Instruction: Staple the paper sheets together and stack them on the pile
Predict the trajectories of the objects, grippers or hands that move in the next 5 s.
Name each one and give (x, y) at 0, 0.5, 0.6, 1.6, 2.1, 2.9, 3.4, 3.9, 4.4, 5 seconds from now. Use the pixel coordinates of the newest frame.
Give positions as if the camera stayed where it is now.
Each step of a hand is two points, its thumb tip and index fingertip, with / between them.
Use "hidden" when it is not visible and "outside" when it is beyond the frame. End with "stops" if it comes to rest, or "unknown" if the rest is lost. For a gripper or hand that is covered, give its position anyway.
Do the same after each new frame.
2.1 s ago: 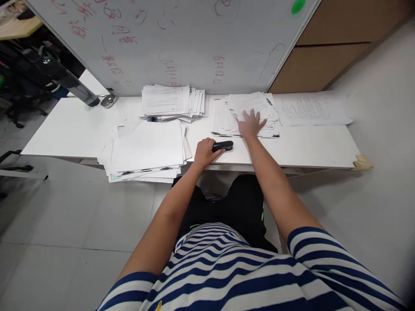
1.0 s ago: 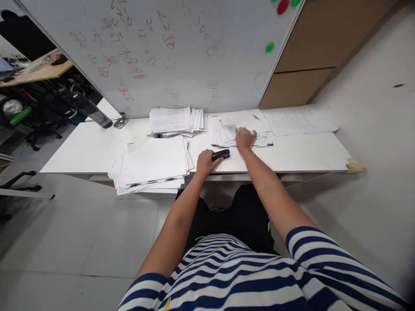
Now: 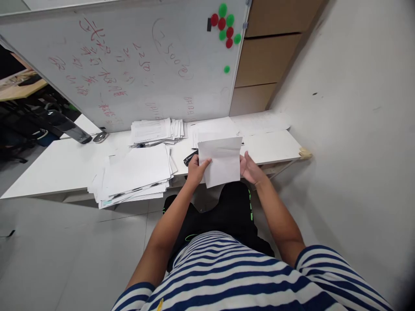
black stapler: (191, 158) (191, 158) (191, 158) (191, 158) (191, 158) (203, 160) (202, 161) (201, 162) (201, 162) (195, 164)
set of blank white sheets: (220, 161) (217, 159) (220, 162) (218, 159) (219, 157) (233, 175) (226, 173) (228, 173) (224, 172) (225, 176)
left hand: (210, 159)/(205, 160) (213, 165)/(194, 155) (213, 162)/(190, 149) (208, 162)/(206, 161) (206, 162)/(205, 167) (199, 162)/(195, 158) (200, 164)/(196, 159) (200, 165)/(197, 160) (193, 142)/(194, 144) (219, 156)/(215, 159)
right hand: (241, 153)/(229, 158) (235, 165)/(235, 166) (237, 160)/(235, 160) (226, 161)/(226, 160) (228, 162)/(228, 163) (243, 185)/(245, 185) (238, 180)/(239, 179) (241, 178)/(241, 177) (238, 175)/(237, 173) (237, 179)/(236, 178)

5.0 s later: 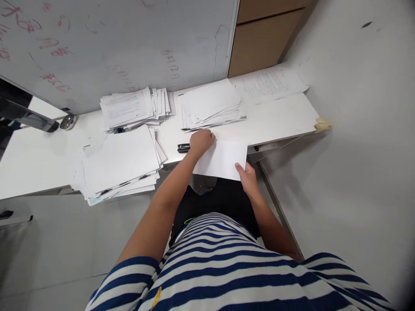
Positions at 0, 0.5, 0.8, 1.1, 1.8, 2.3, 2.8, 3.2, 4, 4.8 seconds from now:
black stapler: (186, 148) (194, 149) (190, 149) (175, 154) stops
set of blank white sheets: (221, 160) (222, 155) (258, 138) (246, 144) (135, 109) (133, 103) stops
set of sheets with printed table: hidden hidden hidden hidden hidden (207, 101) (211, 100) (210, 92) (221, 154) (225, 158)
left hand: (213, 135)/(208, 140) (196, 139)/(192, 141) (192, 142)/(188, 143) (196, 146)/(189, 143) (198, 147)/(189, 145) (198, 146)/(189, 144) (197, 146)/(189, 143) (197, 146)/(189, 143) (201, 149)/(203, 143) (197, 144)/(197, 142)
right hand: (235, 162)/(234, 160) (240, 162)/(237, 163) (278, 151)/(275, 149) (266, 156)/(263, 155) (148, 104)/(147, 105) (196, 109)/(199, 101) (207, 113)/(212, 105) (218, 107)/(216, 105) (244, 134)/(242, 145) (237, 162)/(239, 156)

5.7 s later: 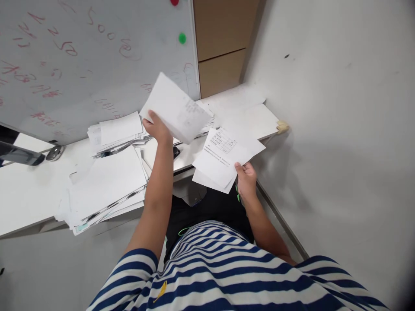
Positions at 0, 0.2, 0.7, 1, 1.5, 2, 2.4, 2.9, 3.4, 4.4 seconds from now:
set of sheets with printed table: (224, 156) (228, 154) (232, 150) (254, 151) (253, 149) (229, 155) (217, 159) (181, 142) (176, 139) (221, 168)
single faintly printed sheet: (175, 107) (184, 126) (189, 129) (195, 126) (189, 117) (185, 123) stops
left hand: (148, 107)/(154, 112) (172, 120)/(167, 124) (197, 141)/(193, 134) (199, 133)/(191, 125) (201, 119)/(194, 116) (204, 163)/(207, 173) (196, 168)/(194, 174) (166, 140)/(168, 141) (177, 145)/(175, 141) (176, 155)/(166, 149)
right hand: (236, 163)/(236, 161) (239, 164)/(237, 160) (241, 160)/(241, 158) (262, 163)/(261, 161) (260, 161)/(259, 160) (244, 161)/(244, 159) (231, 167)/(233, 161) (206, 140)/(210, 135) (188, 144)/(193, 137) (231, 178)/(232, 173)

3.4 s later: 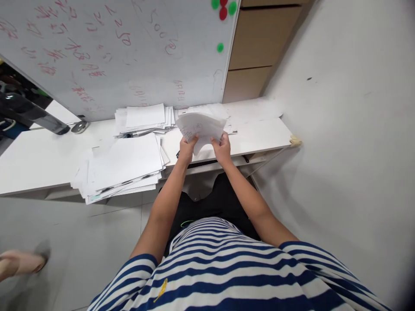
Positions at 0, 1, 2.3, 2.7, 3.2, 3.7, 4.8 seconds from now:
black stapler: (179, 154) (190, 146) (195, 151) (194, 150) (193, 152) (186, 141) (183, 145)
set of sheets with printed table: (203, 130) (234, 166) (216, 163) (216, 162) (218, 166) (225, 117) (145, 119)
left hand: (200, 136)/(197, 134) (194, 147)/(185, 141) (197, 150)/(197, 149) (201, 141)/(202, 141) (194, 147)/(192, 141) (193, 147)/(188, 144) (195, 149)/(190, 148)
right hand: (211, 138)/(215, 133) (242, 178)/(243, 174) (230, 163)/(228, 159) (233, 162)/(231, 160) (234, 168)/(233, 169) (242, 122)/(244, 124) (213, 136)/(210, 132)

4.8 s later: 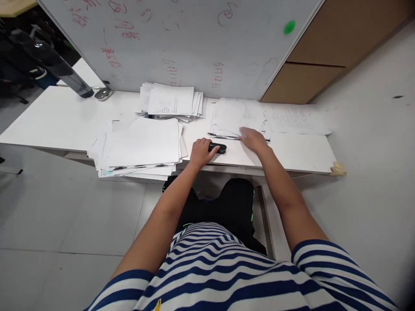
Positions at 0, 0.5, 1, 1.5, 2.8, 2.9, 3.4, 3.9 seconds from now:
single faintly printed sheet: (238, 117) (244, 99) hidden hidden hidden hidden hidden hidden
set of plain white sheets: hidden hidden (237, 115) hidden (249, 131) (252, 136) (236, 140) (239, 146)
left hand: (217, 147)/(212, 144) (217, 147)/(211, 144) (217, 147)/(212, 144) (217, 147)/(211, 144) (229, 142)/(222, 131) (241, 140)/(237, 135) (233, 144)/(229, 142) (236, 149)/(233, 146)
right hand: (240, 137)/(238, 131) (251, 114)/(248, 109) (248, 119)/(243, 114) unknown

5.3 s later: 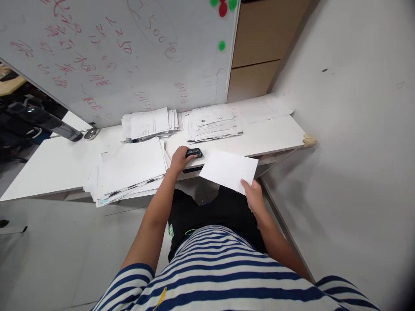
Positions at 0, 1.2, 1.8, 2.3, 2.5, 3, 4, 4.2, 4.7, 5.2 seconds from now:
set of plain white sheets: (228, 170) (213, 166) (212, 165) (232, 160) (236, 158) (191, 145) (150, 122) stops
left hand: (195, 155)/(191, 153) (196, 139)/(194, 143) (195, 138)/(194, 142) (184, 147)/(187, 153) (185, 146)/(188, 153) (188, 152)/(189, 154) (185, 147)/(188, 153) stops
right hand: (241, 180)/(241, 176) (232, 168)/(233, 165) (231, 174)/(230, 175) (255, 166)/(255, 166) (260, 166)/(260, 166) (212, 149)/(214, 151) (206, 126)/(211, 120) (208, 125)/(210, 123) (208, 123)/(209, 123) (200, 123)/(205, 123)

